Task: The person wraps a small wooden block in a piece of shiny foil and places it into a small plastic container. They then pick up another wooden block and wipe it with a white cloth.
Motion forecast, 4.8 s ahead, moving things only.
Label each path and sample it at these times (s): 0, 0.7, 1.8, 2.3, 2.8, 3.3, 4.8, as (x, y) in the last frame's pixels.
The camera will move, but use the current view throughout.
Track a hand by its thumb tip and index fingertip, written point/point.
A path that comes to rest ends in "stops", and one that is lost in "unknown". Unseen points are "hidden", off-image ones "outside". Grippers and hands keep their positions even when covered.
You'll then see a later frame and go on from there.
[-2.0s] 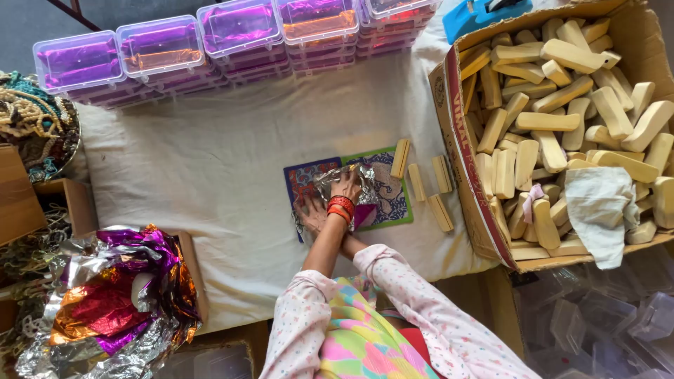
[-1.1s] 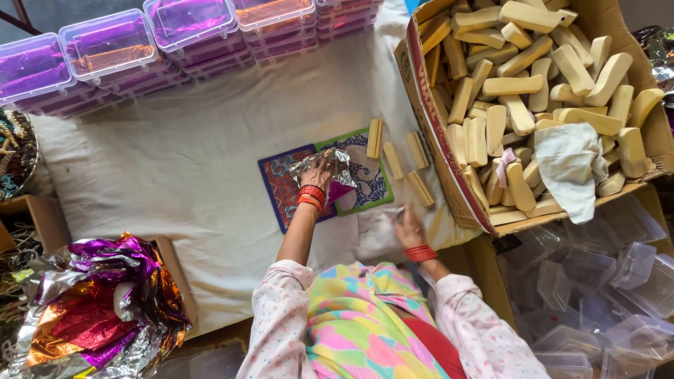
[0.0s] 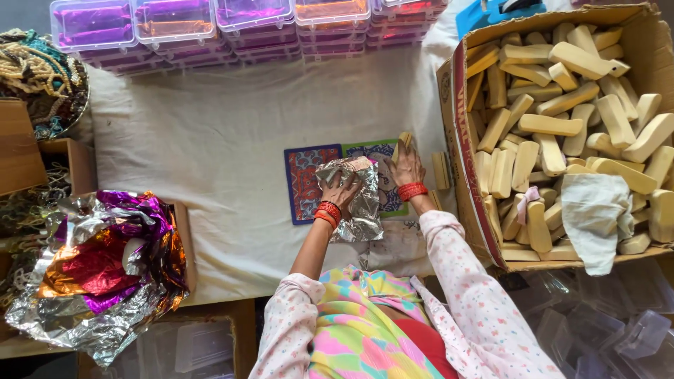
small wooden block: (406, 146) (348, 172) (346, 177) stops
small wooden block: (420, 178) (420, 178) (420, 178) (420, 170) (366, 174) (336, 178) (341, 177)
left hand: (347, 221)/(361, 181) (345, 220)/(362, 186) (356, 223)/(364, 206) (365, 234)/(377, 223) (364, 237)/(374, 225) (365, 237)/(374, 226) (333, 186)/(334, 166)
right hand: (387, 159)/(400, 137) (356, 177)/(351, 166) (392, 164)/(395, 151) (412, 171)/(421, 161) (366, 177)/(368, 158) (354, 180)/(342, 164) (359, 181)/(345, 166)

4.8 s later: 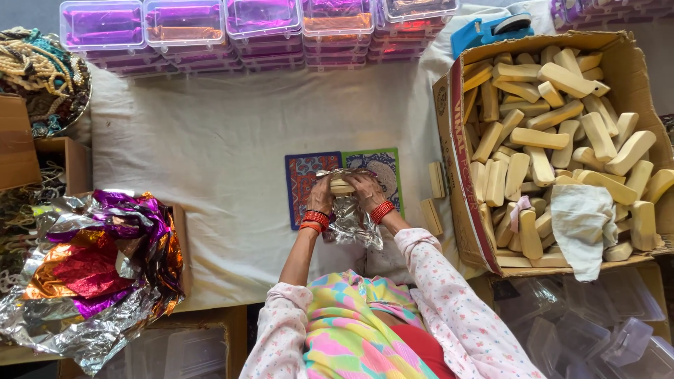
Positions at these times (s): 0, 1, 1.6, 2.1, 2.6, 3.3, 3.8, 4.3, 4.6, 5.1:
small wooden block: (343, 189) (347, 191) (340, 192) (340, 192) (345, 192) (342, 192) (340, 192) (348, 193) (352, 194) (359, 195)
left hand: (330, 194)/(332, 174) (329, 196)/(331, 176) (327, 180)/(324, 168) (328, 176)/(329, 175) (326, 182)/(327, 177) (332, 186)/(330, 181) (326, 186)/(326, 184) (347, 179)/(347, 177) (354, 184)/(352, 185) (352, 192)/(350, 188)
right hand: (356, 189)/(343, 174) (363, 193)/(356, 175) (352, 189)/(343, 176) (352, 194)/(343, 181) (360, 191)/(354, 166) (357, 191)/(353, 183) (358, 191)/(353, 184) (360, 192)/(356, 184) (362, 194)/(357, 184) (338, 267)/(328, 240)

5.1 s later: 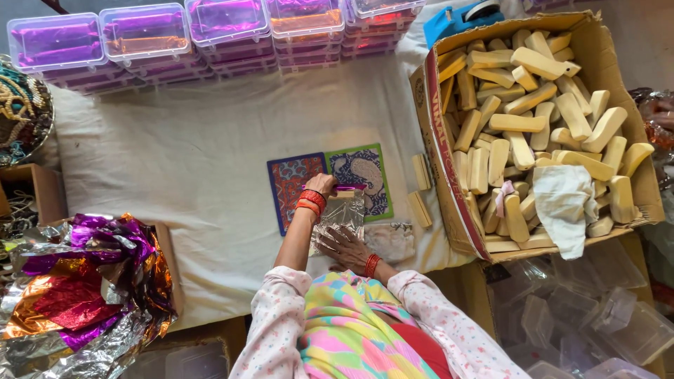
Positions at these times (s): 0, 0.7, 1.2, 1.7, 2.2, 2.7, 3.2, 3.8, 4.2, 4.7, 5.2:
left hand: (338, 193)/(335, 188) (334, 199)/(333, 193) (339, 201)/(338, 190) (338, 201)/(336, 187) (337, 211)/(337, 186) (317, 201)/(322, 190) (332, 194)/(332, 188) (327, 206)/(330, 200) (327, 204)/(330, 198) (332, 203)/(334, 195) (332, 214)/(332, 208)
right hand: (329, 270)/(316, 244) (330, 270)/(318, 246) (353, 220)/(342, 214) (346, 205)/(341, 189) (346, 198)/(342, 187) (347, 200)/(339, 189) (346, 203)/(341, 191) (346, 208)/(342, 187) (343, 204)/(338, 192) (344, 208)/(339, 199) (343, 218)/(338, 209)

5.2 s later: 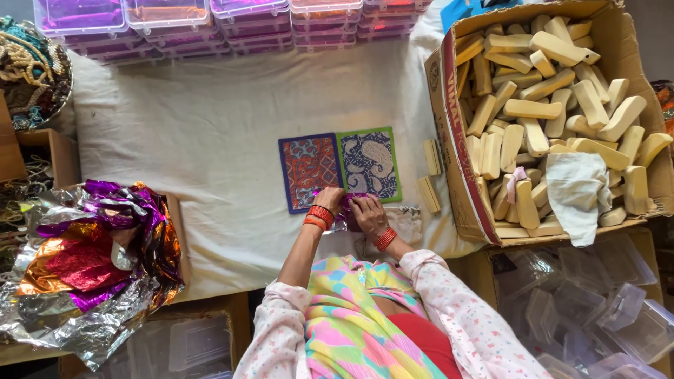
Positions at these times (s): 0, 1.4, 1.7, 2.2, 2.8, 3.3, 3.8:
purple and silver foil sheet: (345, 206) (342, 217) (339, 217) (349, 219) (343, 221) (350, 222) (350, 230)
left hand: (342, 204)/(342, 198) (329, 209)/(329, 192) (325, 206)/(324, 192) (341, 217)/(343, 208) (341, 223)/(340, 214) (343, 232)/(341, 216) (344, 239)/(345, 218)
right hand: (355, 207)/(350, 199) (351, 217)/(348, 206) (351, 219)/(349, 206) (356, 215)/(353, 212) (354, 225)/(350, 218) (353, 232)/(352, 220) (355, 234)/(353, 221)

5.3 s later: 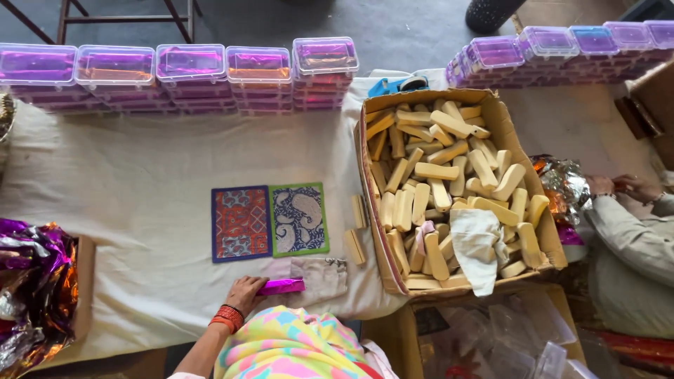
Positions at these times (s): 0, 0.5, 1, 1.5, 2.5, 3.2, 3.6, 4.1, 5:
purple and silver foil sheet: (276, 286) (279, 291) (284, 286) (290, 286) (282, 294) (283, 293) (284, 294) (283, 248) (264, 255)
clear plastic container with red sticker: hidden hidden hidden (307, 238) (275, 239) (274, 237) (275, 240) (277, 237) (280, 235)
left hand: (266, 298)/(269, 279) (266, 300)/(269, 283) (272, 297)/(275, 280) (276, 294)/(279, 279) (271, 304)/(272, 288) (271, 303)/(272, 287) (271, 303)/(273, 289) (278, 254)/(277, 251) (271, 244)/(277, 248)

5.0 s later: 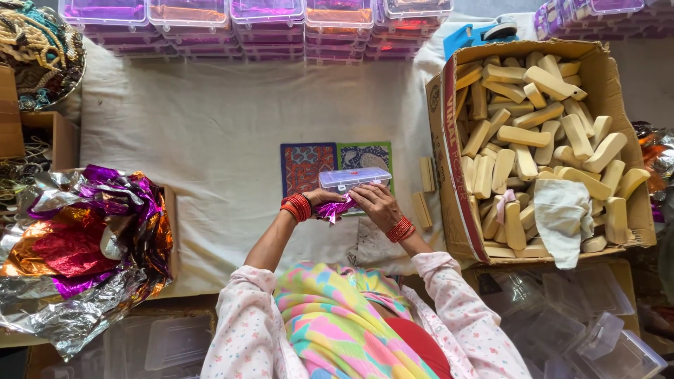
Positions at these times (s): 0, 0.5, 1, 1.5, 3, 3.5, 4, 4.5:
purple and silver foil sheet: (339, 208) (340, 202) (339, 204) hidden (350, 192) (353, 162) (366, 85) (423, 108)
clear plastic container with red sticker: (355, 188) (354, 187) (353, 191) (353, 189) (350, 194) (352, 167) (366, 91) (421, 114)
left hand: (344, 197)/(346, 201) (339, 192)/(334, 193) (322, 197)/(318, 187) (329, 212)/(337, 190) (316, 228)/(308, 207) (310, 213)/(296, 195) (301, 213)/(291, 196) (320, 219)/(318, 200)
right hand: (358, 202)/(350, 191) (358, 202)/(353, 192) (357, 192)/(354, 184) (355, 186)/(350, 176) (360, 222)/(358, 203) (361, 190)/(363, 179) (369, 117)/(374, 106) (407, 155)/(421, 136)

